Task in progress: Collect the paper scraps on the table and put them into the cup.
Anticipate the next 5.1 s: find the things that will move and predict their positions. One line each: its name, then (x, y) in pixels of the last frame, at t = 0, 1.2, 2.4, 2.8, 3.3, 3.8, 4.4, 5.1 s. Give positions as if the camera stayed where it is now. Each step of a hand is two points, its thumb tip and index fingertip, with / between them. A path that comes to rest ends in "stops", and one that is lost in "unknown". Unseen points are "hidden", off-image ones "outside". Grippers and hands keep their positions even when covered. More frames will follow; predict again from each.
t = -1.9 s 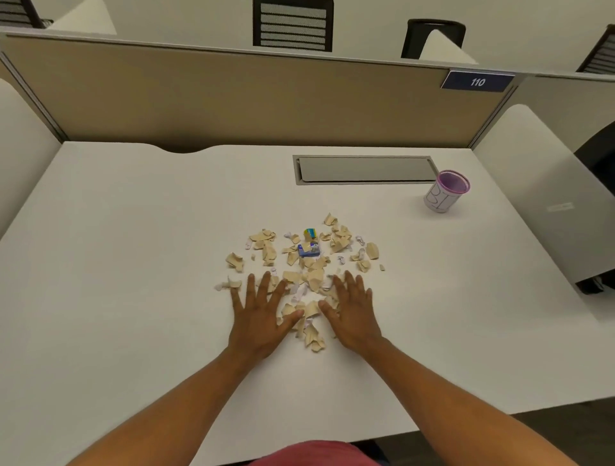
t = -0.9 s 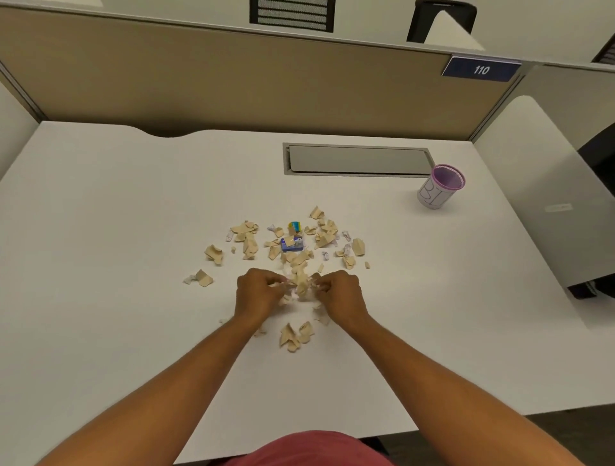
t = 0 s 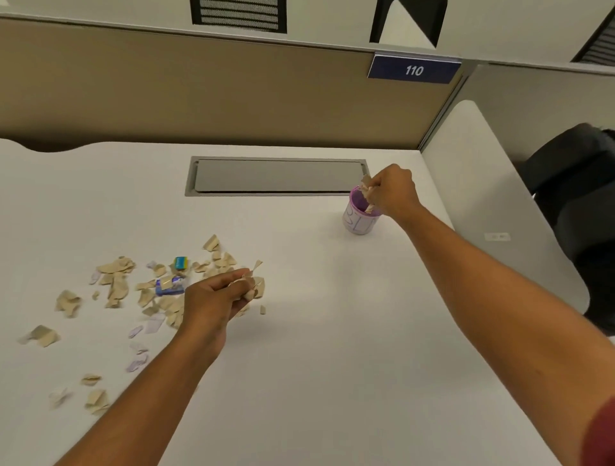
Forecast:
bunch of beige paper scraps: (250, 275) (359, 202) (370, 207) (370, 207) hidden hidden hidden hidden
bunch of beige paper scraps: hidden hidden hidden hidden hidden hidden (182, 344) (287, 265)
bunch of beige paper scraps: hidden hidden hidden hidden hidden hidden (167, 337) (233, 273)
left hand: (250, 283)/(249, 274) (357, 204)/(357, 198) (378, 185)/(379, 181) (205, 259)/(208, 255) (185, 342)/(181, 313) (140, 369)/(109, 318) (157, 341)/(171, 337) (235, 287)/(234, 278)
right hand: (362, 189)/(369, 189) (358, 288)/(356, 279) (356, 287)/(357, 277) (333, 285)/(328, 272) (194, 321)/(198, 292) (173, 360)/(199, 301) (188, 346)/(182, 347) (275, 276)/(276, 269)

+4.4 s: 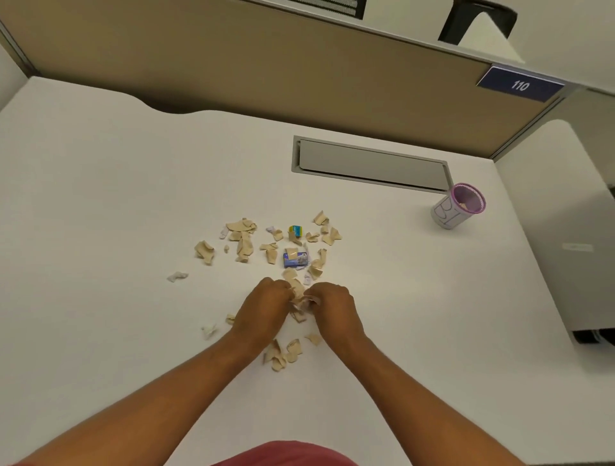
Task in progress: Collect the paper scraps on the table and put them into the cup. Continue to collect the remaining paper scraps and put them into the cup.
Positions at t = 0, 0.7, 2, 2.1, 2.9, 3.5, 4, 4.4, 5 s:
bunch of beige paper scraps: (307, 302) (423, 244) (461, 192) (467, 196) hidden hidden hidden hidden hidden
bunch of beige paper scraps: (294, 294) (380, 244) (455, 208) (458, 209) (466, 206) (459, 202) (459, 202) (459, 202) hidden
left hand: (288, 296)/(294, 295) (379, 257)/(381, 248) (457, 218)/(453, 211) (458, 217)/(456, 210) (464, 208)/(466, 197) (474, 190)/(479, 190) (478, 189)/(479, 187) (381, 226)/(383, 217) (270, 252)/(257, 220)
right hand: (314, 304)/(306, 304) (414, 252)/(410, 246) (466, 202)/(466, 193) (478, 198)/(474, 192) (469, 270)/(466, 260) (468, 270)/(467, 260) (469, 271)/(467, 261) (452, 275)/(447, 260) (308, 244)/(311, 217)

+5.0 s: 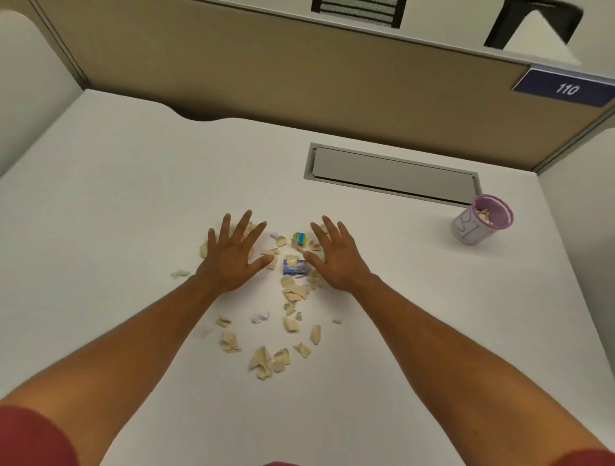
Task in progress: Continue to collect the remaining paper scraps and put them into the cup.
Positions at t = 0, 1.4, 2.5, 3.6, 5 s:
bunch of beige paper scraps: hidden hidden (285, 316) (469, 259) hidden
bunch of beige paper scraps: hidden hidden (273, 314) (427, 251) (470, 229)
left hand: (269, 257)/(261, 225) (256, 333)/(252, 282) (273, 314)/(278, 308) (426, 263)/(421, 254) (470, 240)/(461, 231)
right hand: (309, 253)/(315, 225) (285, 337)/(302, 304) (286, 326)/(283, 319) (460, 261)/(463, 252) (476, 222)/(478, 207)

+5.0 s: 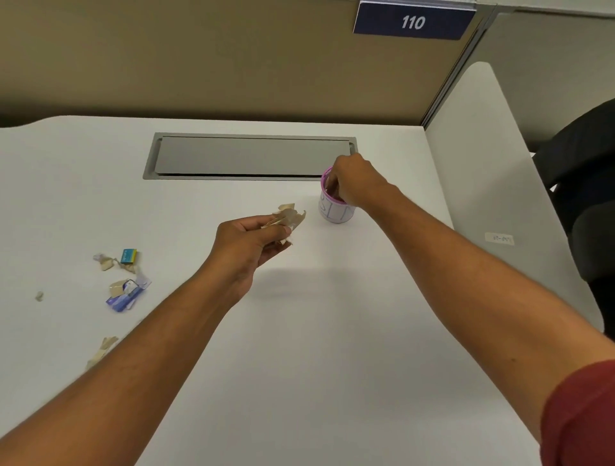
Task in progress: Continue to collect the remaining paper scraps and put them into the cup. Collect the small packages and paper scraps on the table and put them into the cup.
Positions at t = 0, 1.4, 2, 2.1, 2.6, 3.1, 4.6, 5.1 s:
bunch of beige paper scraps: (288, 218) (350, 189) (346, 188) (345, 188) (342, 187) (342, 187) hidden hidden
left hand: (288, 231)/(286, 220) (344, 185)/(359, 175) (347, 198)/(349, 185) (350, 195)/(351, 185) (325, 176)/(326, 173) (191, 286)/(190, 256) (19, 322)/(44, 296) (53, 337)/(69, 298)
right hand: (331, 200)/(336, 181) (356, 261)/(363, 245) (356, 259)/(364, 245) (357, 259)/(363, 245) (356, 261)/(362, 245) (214, 288)/(220, 256) (55, 327)/(63, 299) (115, 318)/(128, 286)

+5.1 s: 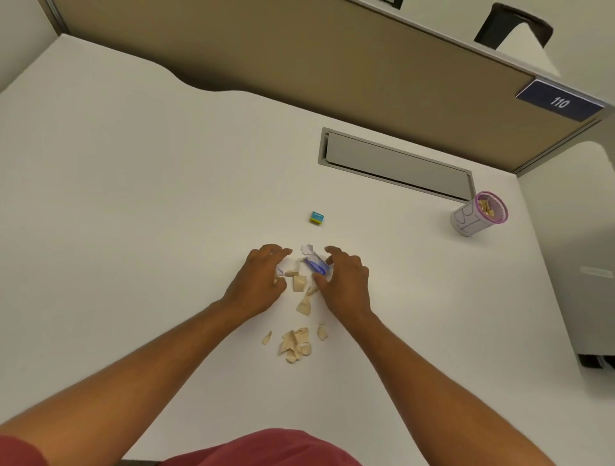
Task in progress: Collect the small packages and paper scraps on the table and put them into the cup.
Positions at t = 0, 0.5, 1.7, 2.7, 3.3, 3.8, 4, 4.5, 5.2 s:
small blue package: (318, 265) (335, 241) stops
bunch of beige paper scraps: hidden hidden (299, 322) (307, 304) (345, 300) (407, 293) (445, 289) (499, 204) (480, 207)
small bunch of beige paper scraps: hidden hidden hidden (296, 313) (294, 313) (379, 293) (426, 280) (484, 241) (477, 243)
left hand: (281, 277)/(288, 249) (282, 267)/(291, 241) (265, 328)/(275, 289) (295, 318)/(302, 305) (288, 318)/(294, 312) (380, 297)/(378, 289) (427, 285)/(425, 278) (486, 246)/(482, 240) (479, 246)/(475, 242)
right hand: (317, 272)/(326, 249) (341, 248)/(341, 233) (315, 343)/(331, 291) (304, 311)/(302, 320) (334, 297)/(335, 299) (404, 294)/(400, 290) (445, 288)/(438, 284) (504, 203)/(504, 200) (496, 208)/(491, 199)

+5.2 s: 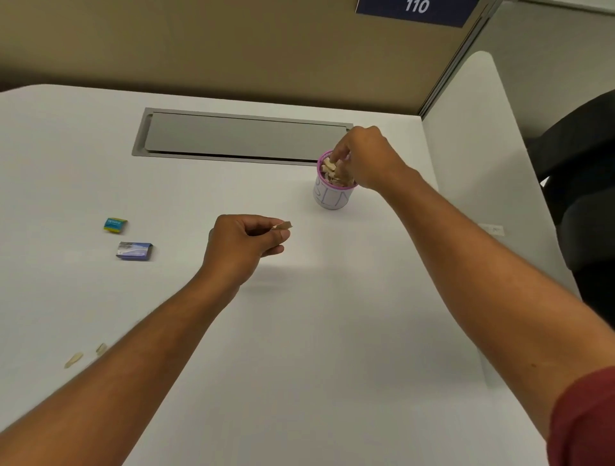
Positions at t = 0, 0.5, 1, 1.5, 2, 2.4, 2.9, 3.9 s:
small bunch of beige paper scraps: (284, 226) (287, 223) (340, 170) hidden hidden hidden hidden hidden
left hand: (285, 230)/(284, 224) (287, 229)/(287, 223) (335, 170)/(336, 160) (346, 166)/(347, 155) (338, 175)/(336, 170) (329, 175)/(327, 169) (154, 303)/(153, 286) (6, 367)/(30, 331)
right hand: (339, 170)/(336, 158) (335, 168)/(334, 163) (336, 255)/(342, 238) (336, 257)/(343, 239) (335, 257)/(343, 239) (336, 258)/(338, 240) (237, 300)/(233, 284) (76, 387)/(73, 349)

